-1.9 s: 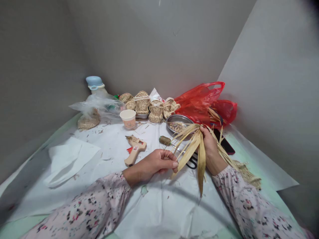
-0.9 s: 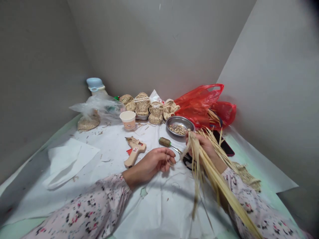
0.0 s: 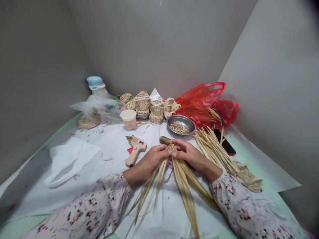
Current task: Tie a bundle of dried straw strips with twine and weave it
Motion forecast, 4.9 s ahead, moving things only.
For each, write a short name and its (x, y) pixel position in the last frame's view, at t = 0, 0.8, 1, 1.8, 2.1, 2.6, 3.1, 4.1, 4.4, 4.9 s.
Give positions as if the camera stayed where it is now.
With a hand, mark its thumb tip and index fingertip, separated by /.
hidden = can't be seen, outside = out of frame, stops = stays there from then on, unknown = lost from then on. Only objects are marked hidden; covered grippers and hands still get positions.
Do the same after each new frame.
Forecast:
left hand: (174, 152)/(176, 151) (173, 150)/(170, 152) (174, 152)/(172, 153) (174, 153)/(172, 153) (174, 153)/(172, 155) (175, 152)/(172, 155) (174, 152)/(172, 154) (173, 151)/(170, 154) (172, 149)/(168, 152) (171, 153)/(171, 154)

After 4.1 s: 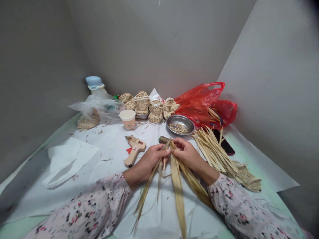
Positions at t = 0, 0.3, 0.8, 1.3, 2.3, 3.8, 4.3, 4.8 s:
bundle of wide and split dried straw strips: (175, 167) (174, 167) (172, 165) (175, 167) (182, 156) (191, 146) (195, 148) (185, 158)
left hand: (172, 151)/(170, 154) (171, 149)/(167, 152) (170, 153)/(170, 154) (173, 155)/(174, 156) (176, 168)/(171, 171) (166, 150)/(169, 152) (166, 152)/(167, 157) (157, 135)/(172, 147)
right hand: (172, 152)/(170, 146) (171, 150)/(169, 146) (171, 152)/(166, 145) (170, 147)/(168, 147) (181, 138)/(181, 140) (188, 132)/(189, 137) (190, 131)/(192, 137) unknown

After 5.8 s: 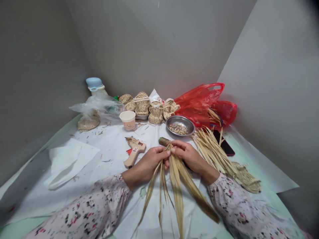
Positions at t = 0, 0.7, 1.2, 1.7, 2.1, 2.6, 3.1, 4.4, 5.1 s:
bundle of wide and split dried straw strips: (174, 169) (174, 169) (174, 169) (175, 169) (180, 159) (193, 145) (199, 143) (176, 170) (177, 167)
left hand: (172, 152)/(171, 156) (172, 152)/(170, 157) (172, 151)/(171, 155) (173, 153)/(173, 157) (176, 162)/(176, 165) (178, 173)/(177, 173) (178, 179)/(181, 174) (175, 157)/(171, 149) (172, 156)/(174, 153)
right hand: (171, 151)/(167, 147) (170, 155)/(166, 148) (170, 154)/(166, 147) (170, 149)/(167, 149) (180, 138)/(178, 139) unknown

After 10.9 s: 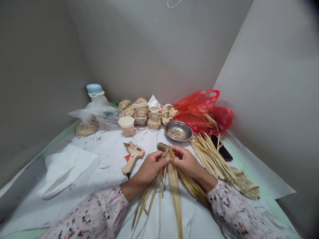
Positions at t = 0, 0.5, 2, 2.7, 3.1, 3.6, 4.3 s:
bundle of wide and split dried straw strips: (172, 175) (171, 176) (172, 174) (173, 174) (173, 174) (174, 166) (183, 158)
left hand: (171, 159)/(171, 160) (172, 159)/(171, 162) (174, 164)/(173, 165) (174, 164)/(173, 165) (175, 163)/(172, 165) (176, 167)/(173, 168) (179, 175)/(175, 174)
right hand: (171, 161)/(165, 154) (169, 162)/(164, 155) (170, 151)/(169, 152) (170, 151)/(169, 153) (170, 151)/(169, 153) (174, 148)/(172, 150) (185, 139)/(184, 141)

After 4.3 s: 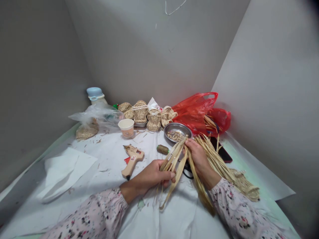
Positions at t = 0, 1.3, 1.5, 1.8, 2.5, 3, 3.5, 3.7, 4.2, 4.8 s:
bundle of wide and split dried straw strips: (183, 159) (203, 148) (197, 159) (172, 170) (171, 174) (169, 174) (172, 171) stops
left hand: (178, 177)/(174, 176) (176, 179)/(176, 176) (167, 166)/(173, 160) (165, 151)/(170, 157) (172, 159)/(169, 160) (171, 158)/(171, 160) (169, 158)/(167, 164) (170, 159)/(167, 164) (171, 158)/(169, 164) (170, 159)/(167, 166)
right hand: (185, 141)/(184, 143) (200, 134)/(203, 139) (189, 139)/(189, 142) (171, 152)/(170, 151) (169, 160)/(163, 155) (167, 161)/(163, 154) stops

